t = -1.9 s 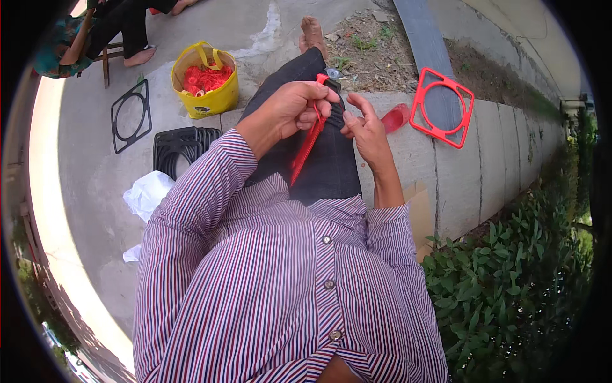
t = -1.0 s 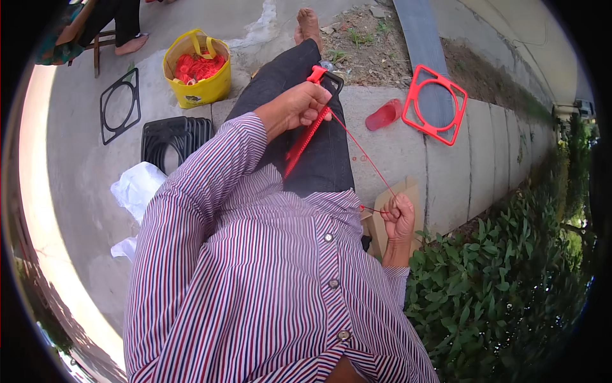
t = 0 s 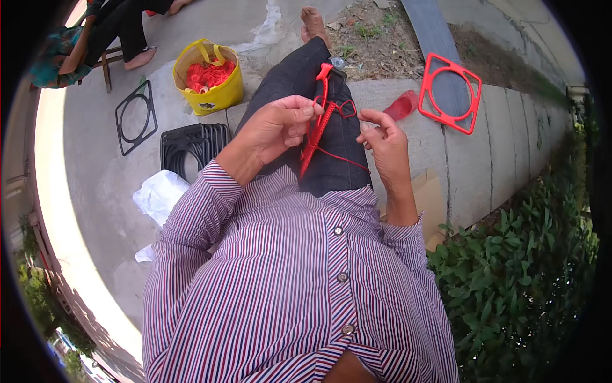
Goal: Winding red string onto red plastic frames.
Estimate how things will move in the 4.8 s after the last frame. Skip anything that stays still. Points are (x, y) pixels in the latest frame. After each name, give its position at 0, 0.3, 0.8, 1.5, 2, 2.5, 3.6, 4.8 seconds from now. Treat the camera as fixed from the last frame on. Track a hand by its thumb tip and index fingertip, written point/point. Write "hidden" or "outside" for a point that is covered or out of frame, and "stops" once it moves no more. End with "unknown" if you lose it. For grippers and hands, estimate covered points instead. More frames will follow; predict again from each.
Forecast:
red string: (346, 111) (338, 111) (362, 134) (385, 161) (366, 188) (423, 190) (401, 163) (342, 122)
left hand: (310, 108)/(316, 110) (322, 114)/(324, 116) (305, 130)/(302, 133) (295, 141)/(289, 141) (342, 233)/(349, 225) (375, 201)/(391, 163) (416, 172)/(411, 189) (356, 163)/(364, 173)
right hand: (362, 126)/(363, 113) (321, 147)/(322, 143) (425, 143)/(425, 146) (489, 192)/(484, 195) (357, 157)/(343, 171) (473, 202)/(445, 204) (420, 137)/(404, 147) (348, 166)/(343, 174)

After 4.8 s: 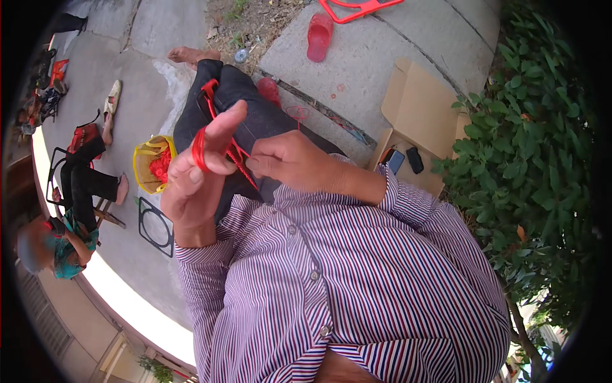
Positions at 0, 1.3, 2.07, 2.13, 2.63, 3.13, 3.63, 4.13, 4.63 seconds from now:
red string: (200, 150) (244, 110) (261, 112) (250, 105) (253, 127) (270, 135) (262, 147) (260, 145) (230, 159)
left hand: (225, 177)/(250, 170) (250, 134)/(265, 132) (235, 131)/(264, 126) (231, 119)/(256, 109) (243, 136)/(251, 149) (262, 145)/(263, 155) (268, 163)/(269, 116) (272, 149)/(276, 137) (242, 158)/(248, 160)
right hand: (250, 165)/(264, 169) (280, 136)/(296, 144) (290, 117)/(299, 132) (286, 135)/(294, 147) (292, 93)/(293, 101) (280, 143)/(267, 125) (273, 154)/(271, 149) (279, 140)/(269, 124) (342, 106)/(343, 108)

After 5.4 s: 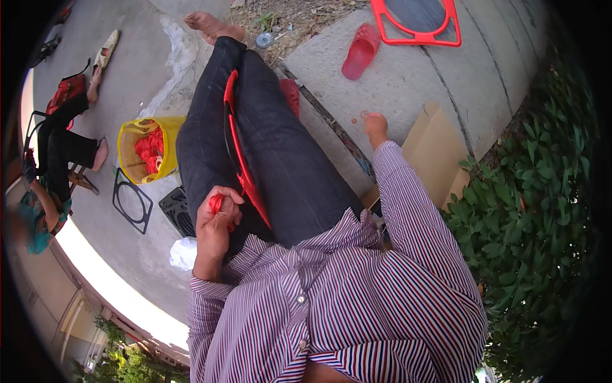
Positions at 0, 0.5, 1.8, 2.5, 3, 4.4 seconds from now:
red string: (216, 203) (219, 200) (238, 171) (225, 192) (249, 173) (285, 205)
small rubber band: (364, 114) hidden (289, 146) (286, 161) (303, 157) (304, 169)
left hand: (229, 195)/(239, 199) (230, 190)/(241, 196) (266, 169)/(267, 160) (252, 200)/(251, 197) (271, 188)/(267, 180) (277, 226)/(286, 222)
right hand: (361, 112)/(366, 117) (358, 116)/(365, 118) (281, 162)/(276, 150) (308, 207)/(294, 202) (284, 222)/(254, 193) (296, 180)/(294, 187)

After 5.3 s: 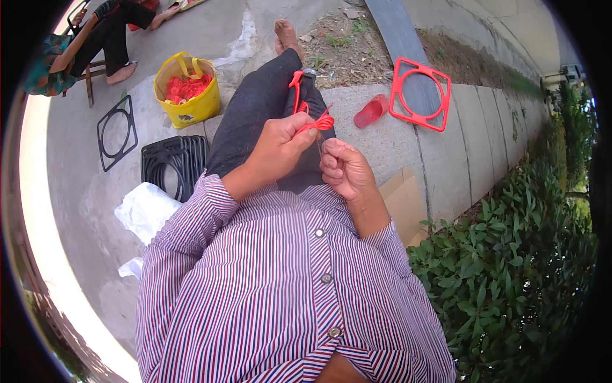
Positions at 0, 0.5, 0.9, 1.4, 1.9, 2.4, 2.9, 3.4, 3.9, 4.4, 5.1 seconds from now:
red string: (321, 124) (321, 125) (335, 138) (294, 88) (307, 88) (329, 118) (361, 130) (463, 143) (315, 107) (323, 104) (391, 178)
small rubber band: (320, 142) (322, 128) hidden hidden hidden hidden hidden hidden hidden hidden hidden
left hand: (310, 124)/(311, 131) (315, 134)/(312, 137) (331, 149)/(327, 147) (286, 86)/(293, 81) (298, 87)/(297, 84) (304, 121)/(306, 104) (312, 115)/(310, 109) (326, 123)/(323, 115) (302, 94)/(304, 102) (313, 81)/(311, 90) (307, 95)/(308, 101)
right hand: (331, 144)/(330, 149) (326, 142)/(328, 128) (353, 122)/(339, 108) (349, 101)/(338, 91) (312, 103)/(316, 84) (337, 113)/(335, 106) (349, 130)/(344, 128) (499, 151)/(482, 141) (320, 114)/(319, 100) (330, 95)/(326, 91) (399, 171)/(392, 177)

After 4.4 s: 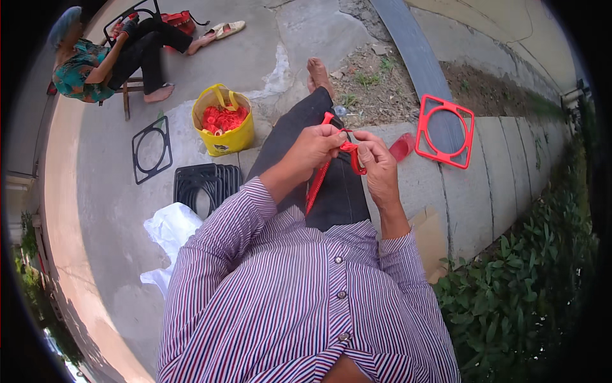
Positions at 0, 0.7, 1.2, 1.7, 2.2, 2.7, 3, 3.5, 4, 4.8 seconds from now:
red string: (354, 155) (412, 226) (338, 128) (370, 162) (387, 242) (350, 149) (344, 150) (400, 213) (362, 175) (372, 202)
left hand: (345, 133)/(343, 142) (340, 144)/(341, 150) (329, 126)/(329, 122) (342, 166)/(340, 154) (347, 165)/(347, 154) (339, 142)/(340, 151) (343, 138)/(343, 148) (343, 143)/(339, 150) (364, 166)/(364, 161) (343, 165)/(343, 148)
right hand: (360, 148)/(357, 143) (421, 219)/(413, 224) (382, 149)/(368, 145) (365, 168)/(368, 158) (378, 251)/(356, 246) (354, 155)/(352, 144) (348, 157)/(350, 143) (407, 220)/(393, 221) (368, 168)/(353, 182) (363, 206)/(358, 204)

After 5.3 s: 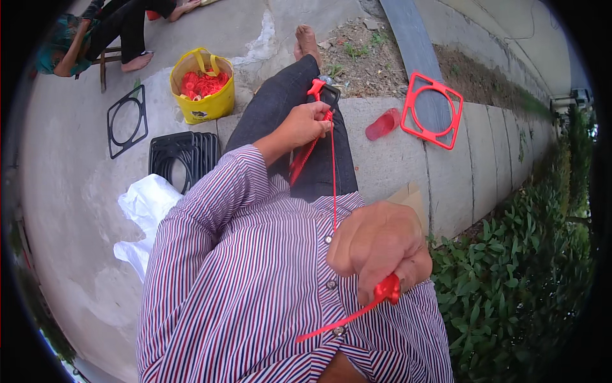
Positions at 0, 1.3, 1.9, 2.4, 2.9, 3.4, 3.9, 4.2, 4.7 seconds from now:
red string: (386, 289) (409, 190) (354, 117) (336, 111) (330, 111) (330, 190) (360, 120) (331, 113) (433, 136)
left hand: (331, 123)/(331, 114) (330, 105)/(327, 110) (333, 96)/(332, 96) (342, 89)/(342, 92) (324, 113)/(324, 102) (331, 123)/(330, 108) (323, 86)/(326, 91) (323, 98)/(320, 105) (333, 93)/(330, 100)
right hand: (395, 295)/(374, 293) (409, 193)/(400, 194) (371, 116)/(354, 121) (346, 112)/(336, 116) (335, 118)/(337, 111) (338, 193)/(326, 197) (368, 120)/(364, 113) (333, 114)/(334, 103) (440, 129)/(421, 124)

